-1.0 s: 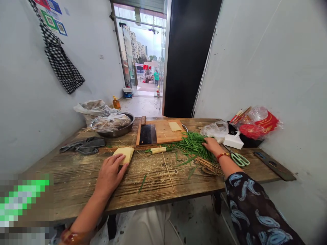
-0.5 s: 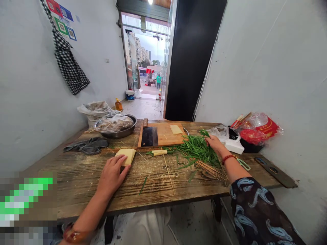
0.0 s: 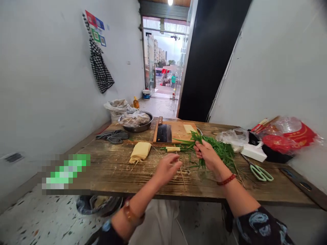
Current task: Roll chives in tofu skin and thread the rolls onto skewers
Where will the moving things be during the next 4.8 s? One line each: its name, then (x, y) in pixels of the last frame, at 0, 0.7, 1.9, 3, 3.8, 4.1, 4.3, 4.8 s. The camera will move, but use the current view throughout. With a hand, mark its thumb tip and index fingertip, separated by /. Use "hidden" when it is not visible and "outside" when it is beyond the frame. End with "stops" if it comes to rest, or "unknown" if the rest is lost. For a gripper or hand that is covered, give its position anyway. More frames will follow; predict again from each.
small bunch of green chives: (198, 144) (176, 147) (178, 163) (168, 158) (160, 181) (158, 184) (170, 174) (165, 164)
left hand: (180, 163)/(181, 160) (171, 137)/(173, 140) (182, 165)/(177, 170) (166, 147)/(166, 150) (177, 170)/(180, 160) (174, 173)/(175, 160) (176, 175)/(180, 169) (170, 161)/(168, 163)
right hand: (194, 142)/(194, 145) (185, 158)/(182, 147) (185, 164)/(182, 166) (175, 170)/(176, 179) (174, 171)/(166, 165) (172, 174)/(169, 170) (174, 171)/(173, 171) (202, 165)/(201, 165)

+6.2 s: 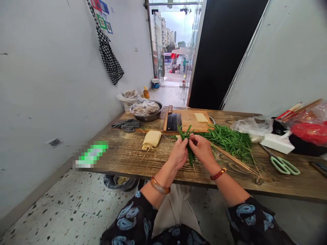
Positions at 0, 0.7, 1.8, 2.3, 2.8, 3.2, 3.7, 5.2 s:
small bunch of green chives: (188, 143) (179, 139) (185, 146) (181, 150) (169, 165) (159, 178) hidden (157, 157)
left hand: (191, 139)/(191, 136) (185, 137)/(184, 139) (187, 145)/(185, 149) (184, 144)/(184, 145) unknown
right hand: (189, 140)/(188, 142) (207, 143)/(203, 142) (191, 148)/(192, 152) unknown

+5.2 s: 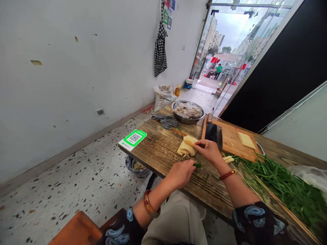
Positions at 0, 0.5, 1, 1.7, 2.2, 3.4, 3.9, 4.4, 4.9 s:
small bunch of green chives: (196, 165) (196, 163) (193, 155) (227, 178) (225, 182) (229, 186) stops
tofu skin sheet: (190, 142) (196, 136) (218, 170) (230, 183) (230, 177) (231, 179) stops
left hand: (195, 168)/(193, 171) (194, 164)/(193, 167) (192, 158)/(189, 165) (227, 180)/(222, 180) (225, 186)/(224, 185) (228, 187)/(228, 188) (229, 188)/(225, 191) (229, 189)/(223, 191) (227, 187)/(225, 191)
right hand: (195, 146)/(194, 147) (201, 137)/(198, 141) (227, 177)/(222, 176) (253, 196)/(245, 188) (230, 189)/(226, 186) (233, 190)/(229, 188) (235, 192)/(231, 190) (247, 191)/(239, 185) (234, 193)/(229, 192)

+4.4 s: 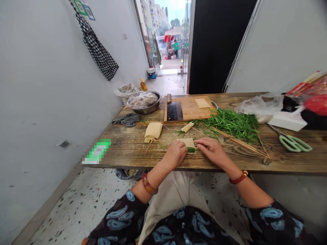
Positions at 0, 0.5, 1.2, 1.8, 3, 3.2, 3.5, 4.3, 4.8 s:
right hand: (198, 146)/(193, 145) (191, 152)/(189, 153) (192, 151)/(189, 152) (213, 137)/(209, 137) (185, 139)/(184, 141) (182, 145)/(183, 147) (184, 145)/(178, 139) (191, 149)/(190, 151) (189, 146)/(190, 148)

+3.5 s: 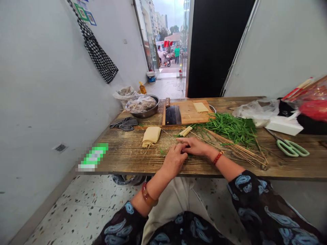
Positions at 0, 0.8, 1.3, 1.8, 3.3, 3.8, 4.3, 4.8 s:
left hand: (186, 156)/(185, 159) (185, 155)/(185, 157) (185, 155)/(185, 158) (185, 154)/(185, 157) (185, 151)/(185, 152) (185, 151)/(183, 153) (185, 151)/(183, 150) (184, 147)/(183, 150)
right hand: (183, 150)/(177, 144) (189, 155)/(188, 156) (187, 151)/(188, 154) (190, 155)/(187, 156) (189, 152)/(188, 152) (191, 145)/(187, 144) (189, 149)/(187, 150) (188, 147)/(185, 147)

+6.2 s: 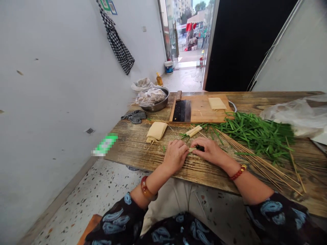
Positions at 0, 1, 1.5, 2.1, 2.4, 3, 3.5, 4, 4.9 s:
tofu skin sheet: (192, 149) (184, 149) (187, 145) (195, 133) (195, 133) (183, 121) stops
left hand: (189, 151)/(188, 152) (188, 141)/(190, 146) (192, 147)/(194, 149) (197, 134)/(198, 136) (197, 135)/(200, 134) (184, 122)/(185, 123) (183, 124)/(184, 123) stops
right hand: (193, 151)/(191, 150) (194, 151)/(189, 151) (196, 148)/(189, 146) (202, 133)/(199, 126) (199, 135)/(197, 131) (208, 129)/(205, 128) (201, 135)/(201, 137) (199, 138)/(195, 137) (198, 140)/(194, 138)

